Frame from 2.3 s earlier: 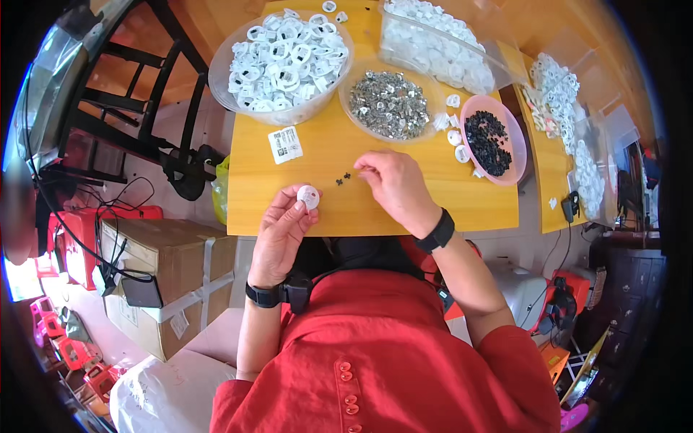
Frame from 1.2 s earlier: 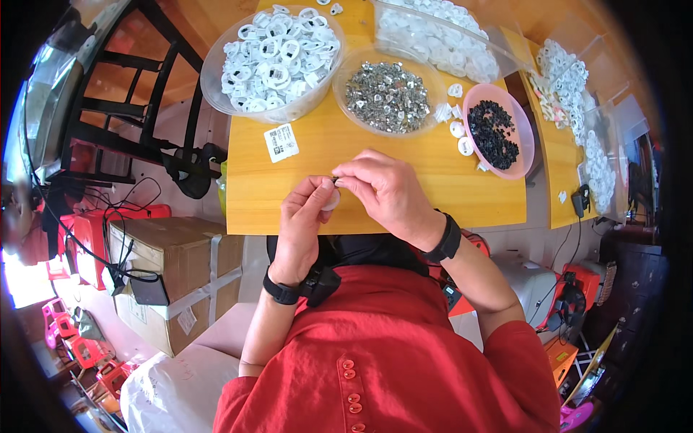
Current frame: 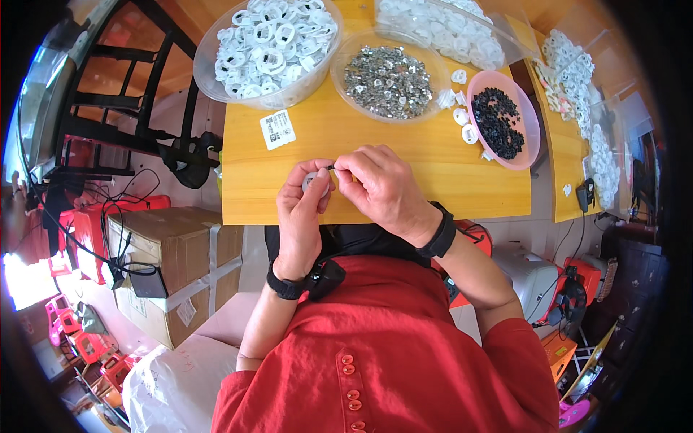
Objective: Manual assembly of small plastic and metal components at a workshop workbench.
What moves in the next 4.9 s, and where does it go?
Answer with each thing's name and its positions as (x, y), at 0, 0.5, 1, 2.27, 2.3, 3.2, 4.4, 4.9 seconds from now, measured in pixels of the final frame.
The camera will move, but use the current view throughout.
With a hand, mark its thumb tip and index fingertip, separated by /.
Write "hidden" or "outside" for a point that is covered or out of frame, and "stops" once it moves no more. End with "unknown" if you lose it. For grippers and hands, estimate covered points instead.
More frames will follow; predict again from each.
white round plastic cap: (314, 183) (307, 187) (305, 189) (309, 187) (309, 187) hidden (332, 176) (330, 175)
small black plastic clip: (330, 167) (331, 168) (324, 172) (334, 174) (334, 174) (339, 181) (335, 172) (331, 175)
left hand: (323, 172)/(330, 166) (324, 174)/(325, 168) (315, 177)/(318, 179) (324, 181)/(327, 177) (326, 183)/(328, 178) (327, 184)/(329, 182) (329, 185)/(328, 154) (329, 189)/(326, 165)

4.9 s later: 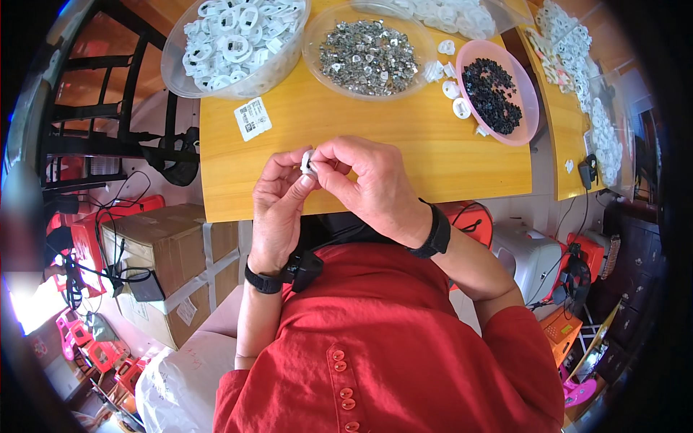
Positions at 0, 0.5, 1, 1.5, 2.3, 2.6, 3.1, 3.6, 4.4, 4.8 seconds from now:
white round plastic cap: (307, 163) (303, 168) (275, 112) hidden hidden hidden hidden hidden hidden hidden
white round plastic cap: (461, 108) (461, 108) (461, 108) (415, 127) (326, 168) (286, 165) (287, 166) (294, 175) (284, 170) (279, 172)
small bunch of metal clips: hidden hidden hidden hidden hidden hidden hidden (389, 61) (353, 131) (353, 131)
left hand: (309, 178)/(304, 152) (302, 184)/(301, 160) (264, 113)/(267, 100) (291, 139)/(299, 129) (313, 175)/(317, 152) (273, 172)/(278, 146) (274, 172)/(281, 151) (282, 179)/(291, 158) (274, 177)/(281, 154) (266, 169)/(276, 156)
right hand: (323, 169)/(328, 165) (314, 177)/(320, 172) (374, 152)/(375, 140) (460, 121)/(457, 95) (331, 182)/(323, 156) (355, 144)/(352, 127) (378, 80)/(378, 72) (390, 55)/(390, 56) (386, 129)/(380, 118) (359, 120)/(363, 121)

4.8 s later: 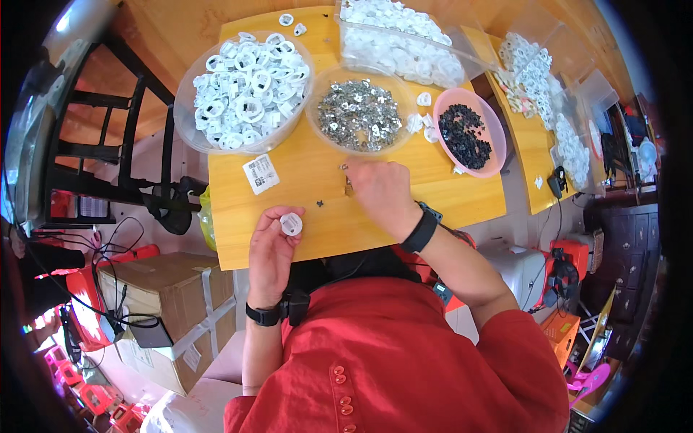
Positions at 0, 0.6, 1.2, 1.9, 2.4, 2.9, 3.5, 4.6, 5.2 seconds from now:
white round plastic cap: (290, 224) (309, 226) (314, 229) (327, 234) (311, 251) (277, 249) (263, 247) hidden hidden
small silver metal clip: hidden (339, 205) (346, 218) hidden hidden (302, 233) (270, 217) (282, 206) (289, 205)
left hand: (278, 222)/(285, 211) (322, 213)/(326, 197) (336, 222)/(341, 212) (349, 236)/(353, 231) (330, 242)/(329, 243) (289, 235)/(293, 236) (260, 222)/(263, 225) (275, 211)/(277, 212) (282, 207)/(283, 210)
right hand: (354, 173)/(357, 174) (348, 201)/(347, 203) (348, 209)/(346, 219) (366, 226)/(365, 236) (346, 245)/(341, 249) (328, 217)/(323, 219) (262, 130)/(260, 133) unknown

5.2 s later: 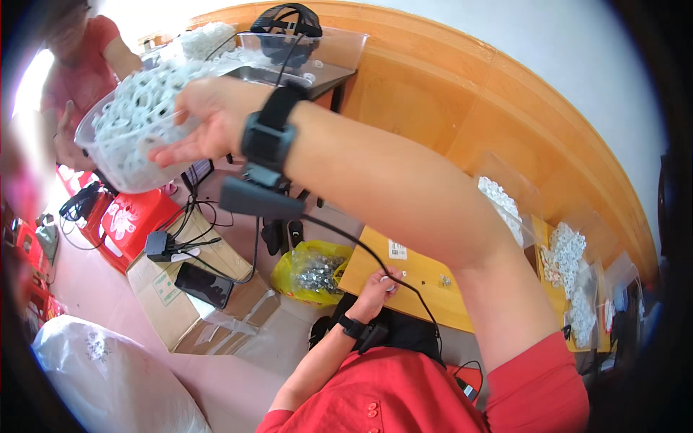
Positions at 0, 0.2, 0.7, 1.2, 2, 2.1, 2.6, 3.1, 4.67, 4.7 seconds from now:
white round plastic cap: hidden hidden hidden (392, 284) (410, 283) (410, 283) (415, 282) (415, 280) stops
clear bowl of white plastic parts: (152, 124) (144, 140) (157, 64) hidden hidden hidden hidden hidden hidden hidden
small silver metal clip: (403, 274) (404, 275) (408, 277) (413, 279) (431, 276) (430, 276) (426, 278) (421, 273) hidden hidden
left hand: (398, 273)/(397, 275) (397, 275)/(397, 278) (406, 281)/(407, 281) (404, 279)/(405, 280) (409, 278)/(417, 275) (409, 278)/(416, 273) (419, 287)/(413, 264) (412, 282)/(411, 266) (408, 285)/(405, 269) (407, 285)/(405, 269)
right hand: (174, 118)/(176, 121) (159, 145)/(157, 143) (152, 136)/(157, 126) (421, 273)/(421, 272) (438, 281)/(437, 282) (437, 282)/(436, 283) (432, 284)/(431, 284) (428, 278)/(425, 278) stops

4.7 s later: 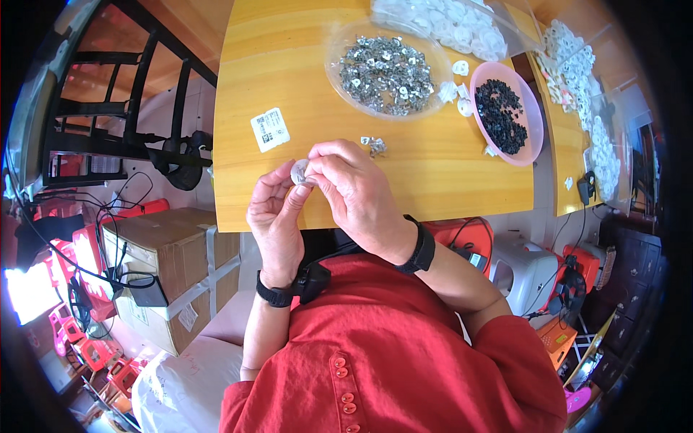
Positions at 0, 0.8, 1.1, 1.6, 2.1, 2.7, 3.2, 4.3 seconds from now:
white round plastic cap: (302, 172) (286, 166) (291, 165) (297, 168) (309, 181) (309, 184) (308, 177) (314, 183)
small silver metal clip: hidden (298, 165) (305, 163) (311, 160) (307, 170) (307, 171) (314, 176) (317, 178)
left hand: (305, 188)/(291, 164) (277, 178)/(272, 155) (285, 176)/(278, 154) (289, 181)/(282, 156) (302, 177)/(303, 166) (303, 178)/(305, 173) (311, 194)/(295, 163) (315, 201)/(304, 170)

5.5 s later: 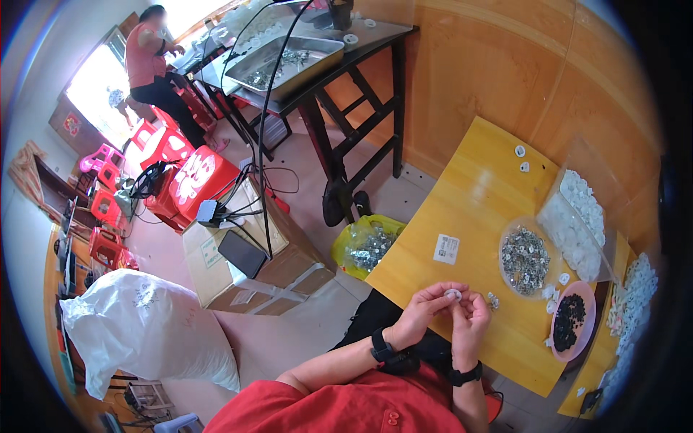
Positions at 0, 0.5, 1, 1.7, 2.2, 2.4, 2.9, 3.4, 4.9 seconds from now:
white round plastic cap: (453, 296) (451, 299) (452, 295) (429, 304) (421, 305) (424, 301) (428, 299) hidden (447, 297)
left hand: (451, 294)/(462, 288) (447, 298)/(460, 294) (443, 293)/(455, 289) (423, 301)/(434, 295) (419, 301)/(430, 292) (415, 287)/(430, 287) (425, 292)/(435, 292) (444, 301)/(447, 307) (440, 294)/(453, 282)
right hand: (454, 296)/(458, 298) (451, 302)/(454, 302) (453, 303)/(455, 297) (434, 315)/(440, 308) (459, 318)/(465, 312) (465, 309)/(470, 302) (462, 300)/(465, 299) (459, 315)/(461, 307) (466, 311)/(471, 305)

